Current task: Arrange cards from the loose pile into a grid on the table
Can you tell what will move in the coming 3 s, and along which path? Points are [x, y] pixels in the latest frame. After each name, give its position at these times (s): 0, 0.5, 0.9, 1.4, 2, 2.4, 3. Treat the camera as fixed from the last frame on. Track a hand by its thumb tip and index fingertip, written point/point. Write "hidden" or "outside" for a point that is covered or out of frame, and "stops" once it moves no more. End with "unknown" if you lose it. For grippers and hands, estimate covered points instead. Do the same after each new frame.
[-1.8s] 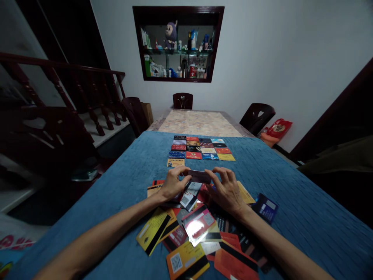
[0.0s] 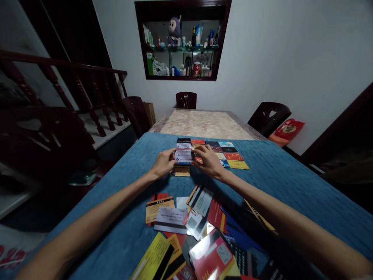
pale lavender card: [184, 156] [182, 144] [184, 144] stops
left hand: [176, 161]/[179, 150] [175, 148]/[178, 143] [177, 147]/[180, 147] [177, 148]/[180, 147] [178, 148]/[180, 148] [179, 147]/[181, 146] [175, 152]/[178, 150]
right hand: [193, 161]/[190, 152] [189, 148]/[188, 145] [190, 147]/[188, 144] [190, 148]/[189, 146] [190, 147]/[189, 146] [190, 147]/[189, 146] [196, 155]/[192, 154]

